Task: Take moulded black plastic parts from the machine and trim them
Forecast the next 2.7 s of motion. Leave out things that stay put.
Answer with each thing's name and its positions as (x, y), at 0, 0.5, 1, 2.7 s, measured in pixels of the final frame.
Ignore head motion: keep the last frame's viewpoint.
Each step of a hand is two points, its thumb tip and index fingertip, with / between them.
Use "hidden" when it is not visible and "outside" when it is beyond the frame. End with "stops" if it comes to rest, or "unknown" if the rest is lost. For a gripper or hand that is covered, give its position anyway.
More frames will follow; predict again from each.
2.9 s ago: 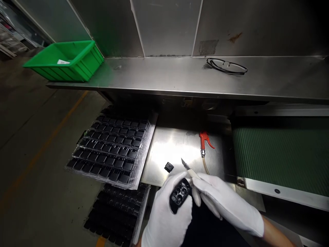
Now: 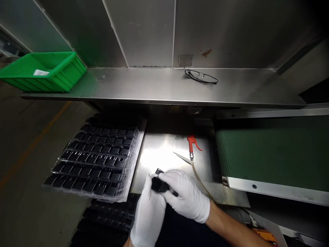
black moulded plastic shell: (160, 185) (165, 180) (164, 183) (142, 178)
small black plastic part: (159, 172) (159, 172) (159, 172) (147, 175)
left hand: (160, 186)/(160, 179) (157, 170)/(175, 184) (163, 172)/(170, 172) (136, 176)/(142, 164)
right hand: (164, 189)/(156, 180) (171, 182)/(164, 170) (171, 178)/(165, 169) (189, 145)/(194, 146)

